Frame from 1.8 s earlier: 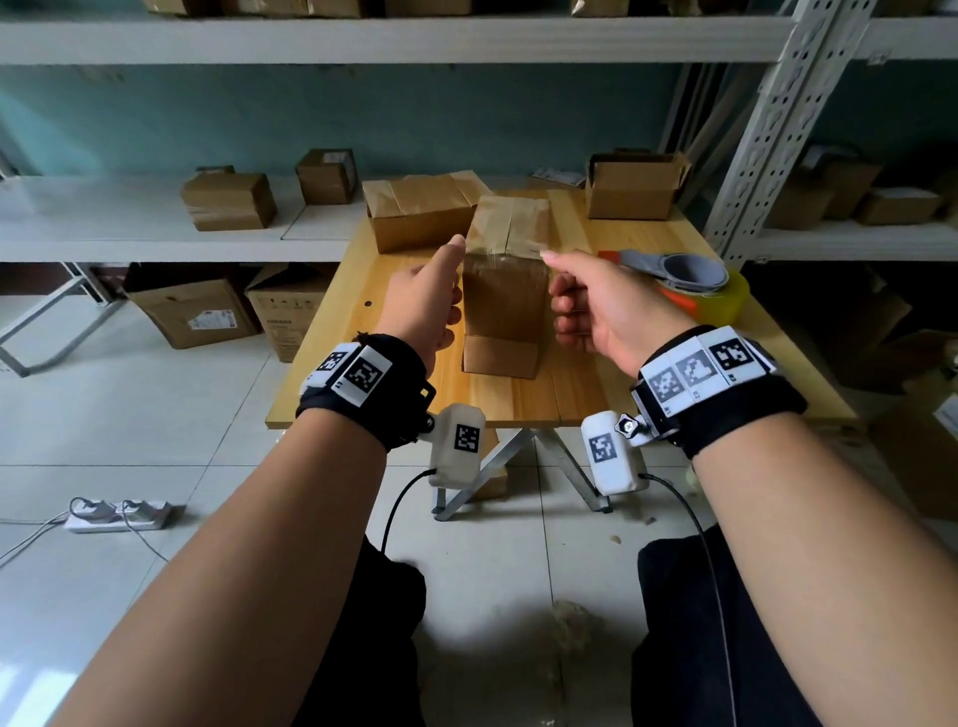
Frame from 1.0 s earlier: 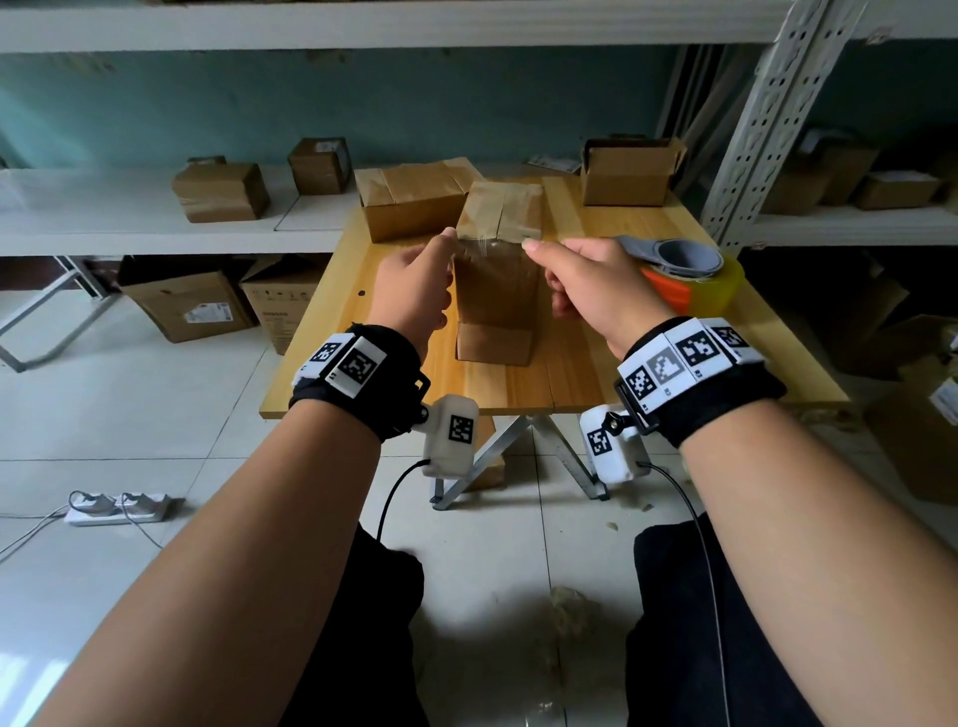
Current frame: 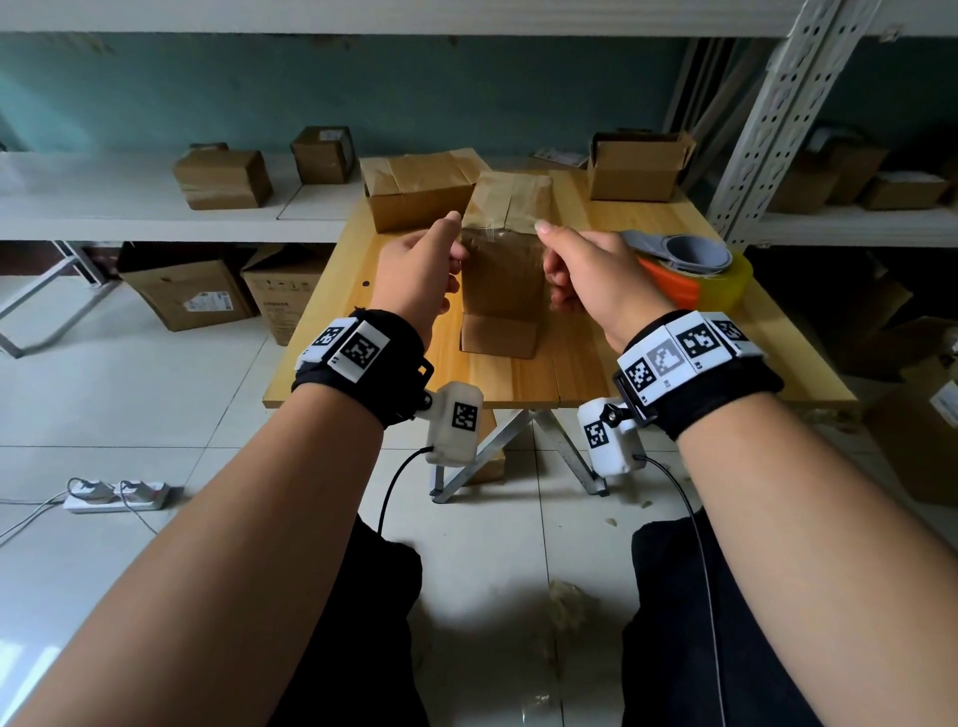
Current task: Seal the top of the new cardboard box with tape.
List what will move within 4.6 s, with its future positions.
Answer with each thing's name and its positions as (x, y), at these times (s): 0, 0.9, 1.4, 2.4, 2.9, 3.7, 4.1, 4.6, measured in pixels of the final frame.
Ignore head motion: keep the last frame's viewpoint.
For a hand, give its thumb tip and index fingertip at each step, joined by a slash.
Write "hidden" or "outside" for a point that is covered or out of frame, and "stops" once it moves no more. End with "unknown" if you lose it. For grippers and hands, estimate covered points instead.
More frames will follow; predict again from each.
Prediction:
left hand: (456, 214)/(467, 255) (463, 218)/(472, 252) (464, 218)/(476, 240) (470, 227)/(468, 242) (470, 241)/(463, 258) (471, 259)/(467, 271) stops
right hand: (540, 224)/(548, 269) (545, 228)/(541, 266) (549, 231)/(547, 262) (549, 236)/(555, 263) (545, 243)/(556, 267) (543, 269)/(557, 280) (542, 266)/(555, 275) (544, 261)/(552, 221)

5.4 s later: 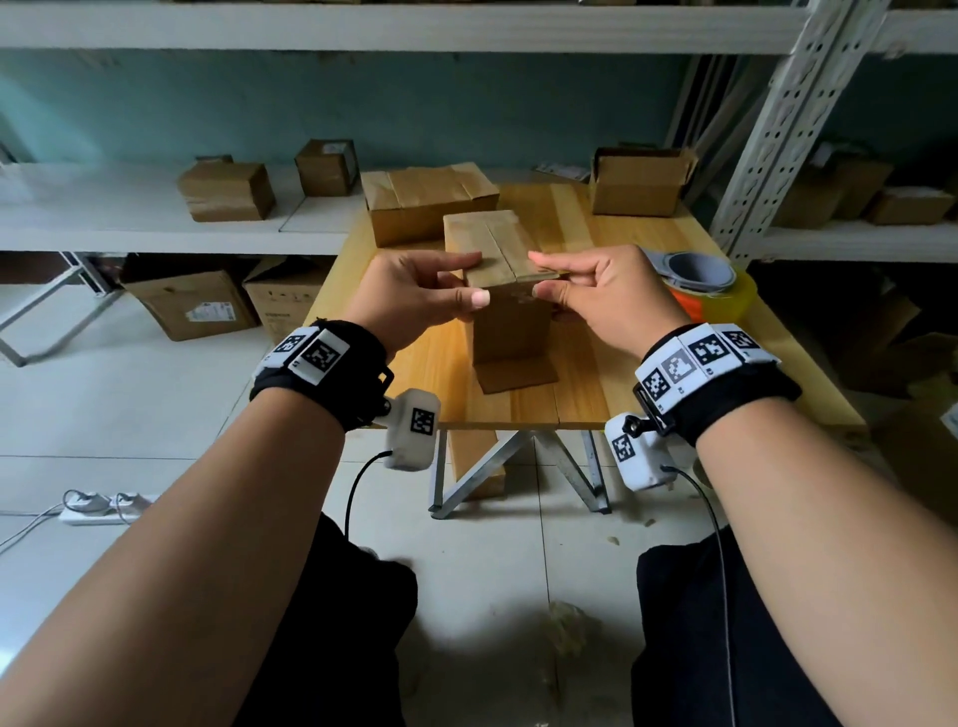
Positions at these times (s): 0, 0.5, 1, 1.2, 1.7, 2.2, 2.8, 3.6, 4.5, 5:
narrow taped cardboard box: (501, 295) (490, 297) (497, 304) (504, 307) (510, 311) (511, 317) (515, 313) (512, 297) (502, 291) (485, 288)
left hand: (489, 301)/(478, 258) (486, 313)/(417, 227) (488, 309)/(430, 244) (497, 315)/(431, 249) (522, 308)/(453, 259) (521, 322)/(449, 253) (525, 322)/(447, 255) (501, 289)/(475, 268) (500, 300)/(426, 259) (477, 237)/(428, 235)
right hand: (532, 287)/(531, 252) (557, 268)/(573, 220) (583, 262)/(565, 231) (594, 270)/(568, 233) (552, 241)/(578, 225) (559, 235)/(570, 265) (553, 225)/(560, 238) (506, 261)/(544, 243) (516, 287)/(536, 249) (523, 266)/(574, 202)

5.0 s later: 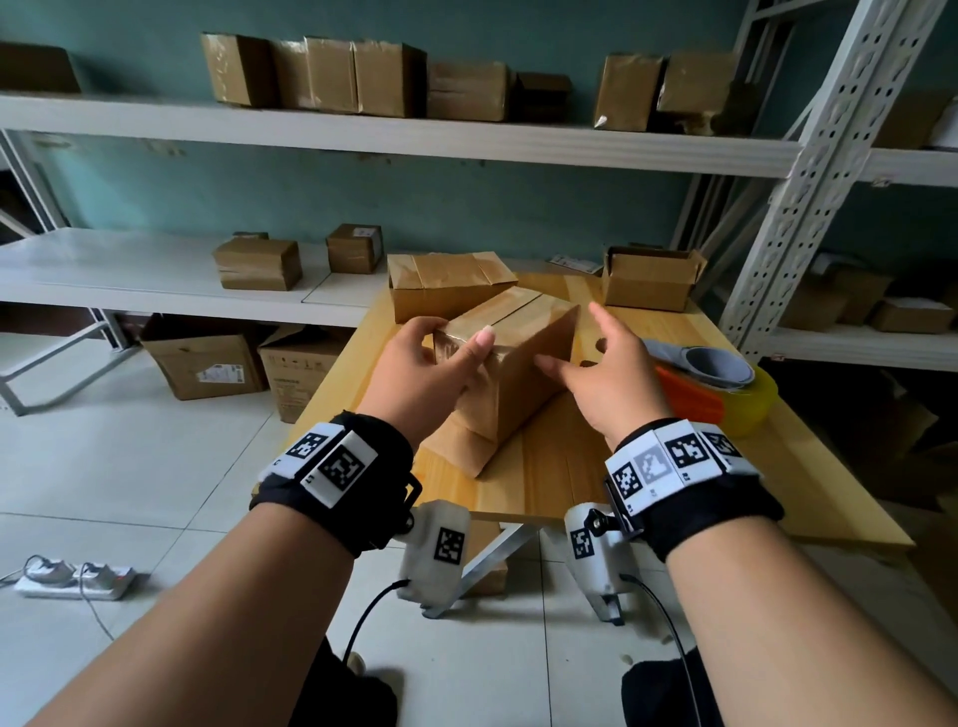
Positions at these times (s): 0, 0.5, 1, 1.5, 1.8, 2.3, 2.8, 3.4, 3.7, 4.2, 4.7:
narrow taped cardboard box: (504, 370) (505, 370) (504, 378) (521, 382) (534, 379) (519, 371) (521, 365) (514, 345) stops
orange tape dispenser with tape roll: (711, 387) (711, 387) (711, 387) (711, 387) (711, 387) (711, 387) (711, 387) (711, 387) (711, 387) (687, 371) (677, 395)
left hand: (502, 321)/(450, 316) (466, 309)/(461, 339) (495, 315)/(407, 269) (480, 312)/(447, 300) (514, 313)/(489, 315) (519, 344)/(479, 309) (479, 333)/(484, 313) (553, 340)/(562, 353) (607, 366)/(615, 386) (628, 385)/(630, 400) (596, 378)/(608, 387)
right hand: (542, 351)/(594, 293) (554, 314)/(541, 322) (529, 333)/(530, 314) (513, 363)/(539, 304) (517, 377)/(550, 297) (522, 359)/(544, 307) (564, 340)/(554, 311) (584, 344)/(589, 315) (621, 356)/(643, 332) (643, 382)/(685, 357) (656, 398)/(694, 399)

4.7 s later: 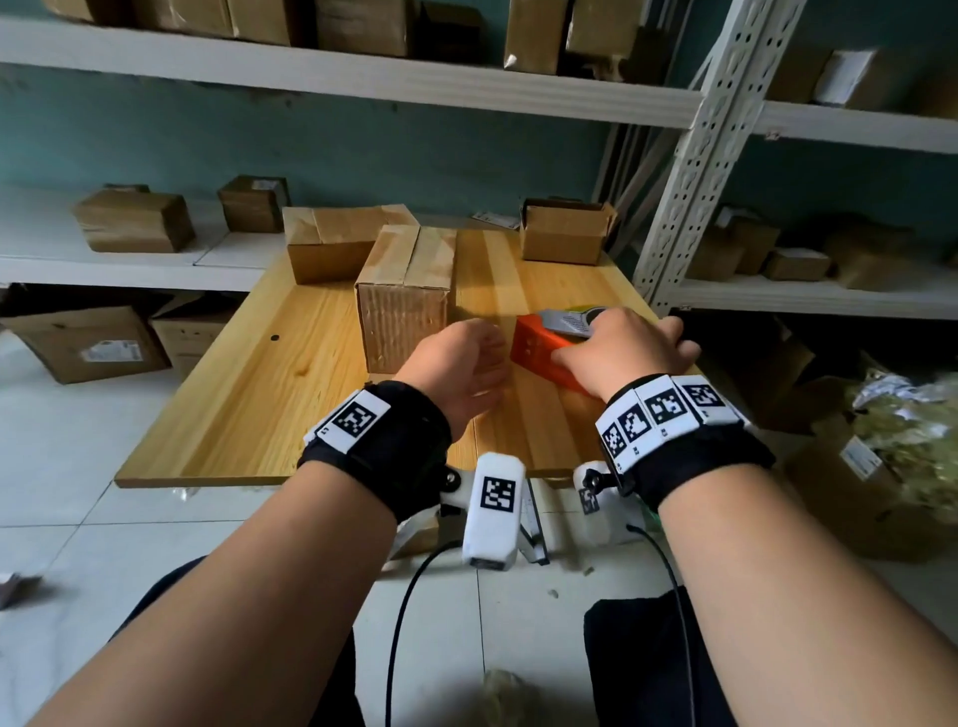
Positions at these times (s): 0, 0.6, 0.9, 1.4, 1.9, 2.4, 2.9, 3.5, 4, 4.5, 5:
orange tape dispenser with tape roll: (576, 343) (563, 360) (571, 346) (564, 352) (527, 367) (499, 377) (502, 397) (529, 402) (563, 393) (543, 375) (505, 367)
strip of clear tape: hidden hidden hidden hidden hidden hidden hidden (421, 373) (414, 360) (417, 335) (466, 354)
left hand: (497, 331)/(510, 339) (494, 338)/(503, 347) (498, 306)/(507, 334) (485, 317)/(500, 328) (448, 335)/(464, 340) (425, 355)/(443, 363) (422, 360)/(434, 376) (383, 348)/(392, 359) (325, 328)/(337, 335) (353, 304)/(361, 311) (458, 345)/(461, 351)
right hand: (558, 348)/(595, 347) (523, 376)/(581, 355) (562, 320)/(585, 342) (530, 325)/(585, 361) (499, 335)/(543, 362) (471, 353)/(513, 366) (473, 391)/(521, 379) (494, 394)/(555, 397) (535, 395)/(590, 391) (507, 355)/(568, 378) (471, 355)/(543, 357)

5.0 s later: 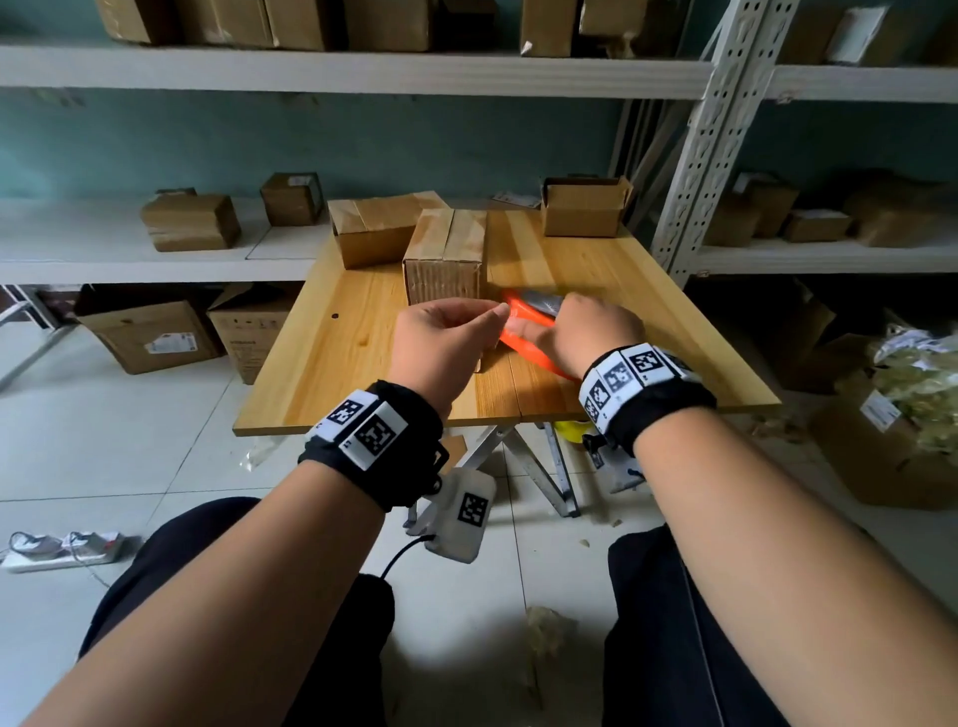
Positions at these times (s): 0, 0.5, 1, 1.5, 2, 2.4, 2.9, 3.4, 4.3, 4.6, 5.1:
orange tape dispenser with tape roll: (539, 328) (572, 328) (545, 325) stops
strip of clear tape: (506, 318) (534, 306) (452, 305) (441, 296) (405, 259) (422, 263) (442, 267) (441, 262) (428, 257) stops
left hand: (502, 307)/(505, 313) (523, 297)/(526, 306) (425, 287)/(437, 301) (394, 253)/(396, 276) (353, 238)/(367, 243) (379, 245)/(377, 232) (392, 244)/(379, 227) (393, 242)/(389, 238) (375, 235)/(374, 245) (385, 233)/(382, 234) (376, 235)/(375, 248)
right hand: (509, 319)/(571, 320) (526, 309)/(561, 325) (514, 296)/(563, 279) (492, 253)/(466, 290) (455, 273)/(463, 263) (466, 277)/(469, 270) (488, 268)/(505, 232) (497, 254)/(513, 257) (490, 249)/(502, 251) (491, 258)/(504, 262) (491, 248)/(510, 228)

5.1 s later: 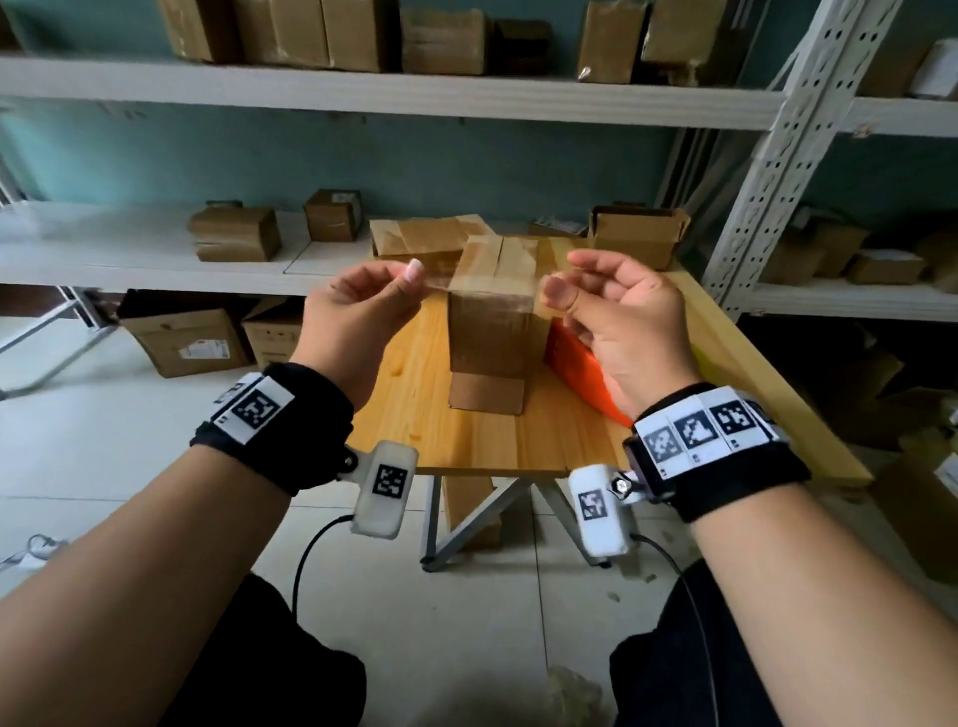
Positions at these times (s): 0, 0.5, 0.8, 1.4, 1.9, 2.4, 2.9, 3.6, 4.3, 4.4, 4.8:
narrow taped cardboard box: (493, 321) (493, 321) (493, 321) (493, 321) (493, 321) (493, 321) (514, 329) (507, 332) stops
strip of clear tape: (484, 294) (466, 291) (470, 291) (478, 277) (492, 290) (501, 292) (508, 299) (504, 307) (503, 317) stops
left hand: (424, 266)/(421, 278) (408, 265)/(407, 275) (409, 263)/(407, 267) (413, 255)/(414, 266) (435, 266)/(430, 282) (440, 286)/(436, 287) (451, 290)/(445, 300) (445, 299)/(443, 304) (447, 316)/(452, 319) stops
right hand: (550, 286)/(571, 264) (530, 298)/(555, 266) (535, 302)/(553, 273) (547, 282)/(552, 281) (555, 279)/(580, 255) (557, 280)/(572, 267) (564, 287)/(571, 277) (562, 294)/(566, 288) (555, 308)/(562, 299) stops

